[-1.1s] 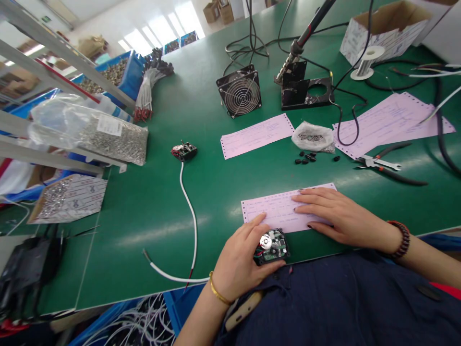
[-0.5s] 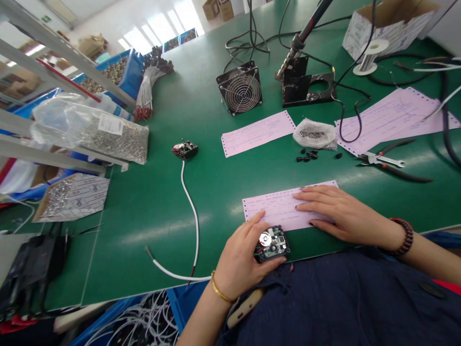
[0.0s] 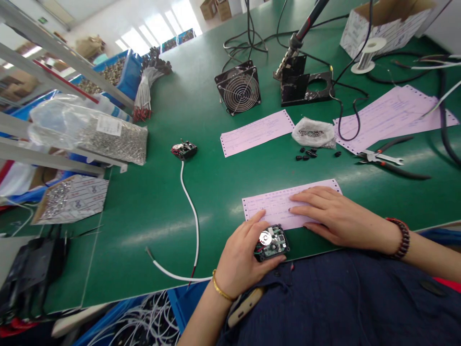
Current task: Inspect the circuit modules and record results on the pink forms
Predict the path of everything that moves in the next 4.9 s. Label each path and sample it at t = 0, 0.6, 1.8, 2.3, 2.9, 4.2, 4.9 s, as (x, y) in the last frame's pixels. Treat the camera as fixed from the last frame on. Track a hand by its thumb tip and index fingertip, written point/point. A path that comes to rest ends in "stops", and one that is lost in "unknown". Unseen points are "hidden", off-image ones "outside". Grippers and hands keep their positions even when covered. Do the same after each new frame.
right hand: (306, 222)/(291, 213) (282, 223)/(273, 209) (283, 212)/(276, 209) (287, 203)/(281, 203) stops

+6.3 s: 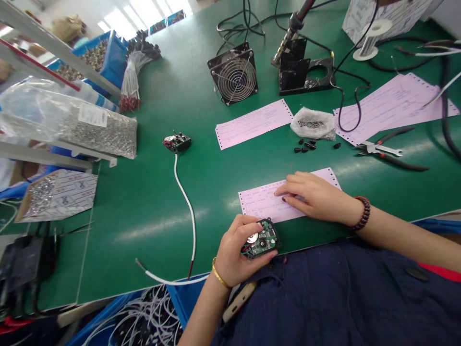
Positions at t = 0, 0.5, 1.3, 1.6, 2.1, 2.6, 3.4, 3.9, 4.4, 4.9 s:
left hand: (274, 252)/(264, 231) (275, 250)/(264, 230) (276, 250)/(263, 230) (275, 250)/(261, 229) (271, 254)/(256, 236) (271, 253)/(256, 236) (270, 249)/(250, 229) (274, 252)/(247, 230) (272, 250)/(247, 229) (279, 266)/(250, 247)
right hand: (284, 199)/(277, 198) (284, 206)/(277, 202) (287, 204)/(278, 202) (288, 204)/(278, 202) (287, 204)/(278, 202) (289, 206)/(277, 203) (298, 212)/(287, 203) stops

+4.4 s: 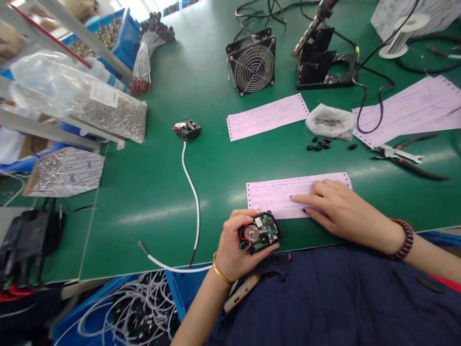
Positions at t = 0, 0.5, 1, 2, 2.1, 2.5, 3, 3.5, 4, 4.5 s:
black circuit module with white cable: (260, 233) (271, 239) (273, 233) (274, 233) (274, 232) (269, 229) (271, 229) (269, 228) (267, 221) (263, 217)
left hand: (276, 245)/(253, 222) (284, 261)/(257, 240) (280, 253)/(275, 248) (275, 250)/(283, 249) (274, 248)/(280, 247) (271, 245)/(266, 247) (272, 244)/(265, 246) (271, 243)/(263, 243) (272, 239)/(251, 207) (265, 227)/(243, 196)

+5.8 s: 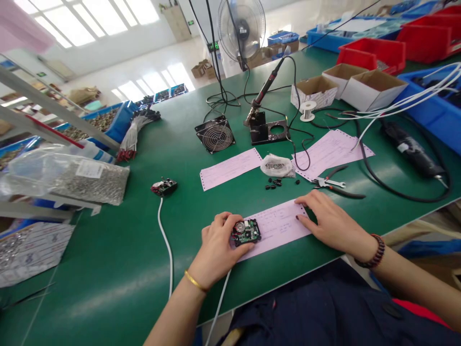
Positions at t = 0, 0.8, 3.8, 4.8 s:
pink perforated paper form: (272, 229) (303, 236) hidden hidden
left hand: (247, 242)/(244, 223) (257, 243)/(250, 222) unknown
right hand: (299, 215)/(294, 205) (273, 236)/(245, 218) unknown

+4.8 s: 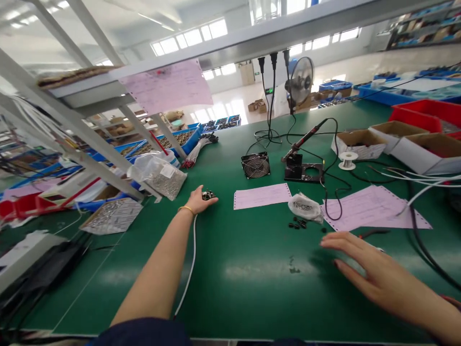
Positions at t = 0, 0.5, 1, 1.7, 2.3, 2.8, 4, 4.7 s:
black circuit module with white cable: (207, 196) (210, 213) (242, 286) (258, 290) (260, 294) (257, 288) stops
pink perforated paper form: (262, 196) (251, 200) (275, 257) (283, 258) stops
left hand: (221, 190)/(216, 188) (220, 217)/(215, 206) (249, 304)/(243, 273) (266, 313)/(258, 279) (268, 320)/(261, 281) (263, 311)/(256, 277) stops
right hand: (340, 264)/(321, 250) (250, 225)/(252, 207) (303, 303)/(290, 273) (289, 289)/(281, 268) (294, 287)/(284, 273) (287, 297)/(276, 282) (284, 308)/(269, 283) (280, 300)/(275, 270)

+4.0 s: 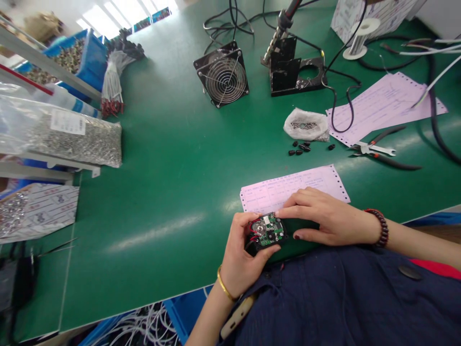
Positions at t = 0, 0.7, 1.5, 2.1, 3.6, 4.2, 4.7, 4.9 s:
left hand: (277, 244)/(259, 219) (274, 245)/(259, 222) (269, 247)/(251, 226) (270, 247)/(250, 226) (274, 246)/(257, 223) stops
right hand: (295, 234)/(276, 219) (289, 227)/(277, 204) (285, 223)/(276, 202) (286, 222)/(276, 202) (287, 226)/(273, 201) (300, 252)/(273, 218) (287, 233)/(275, 200) (284, 227)/(276, 201)

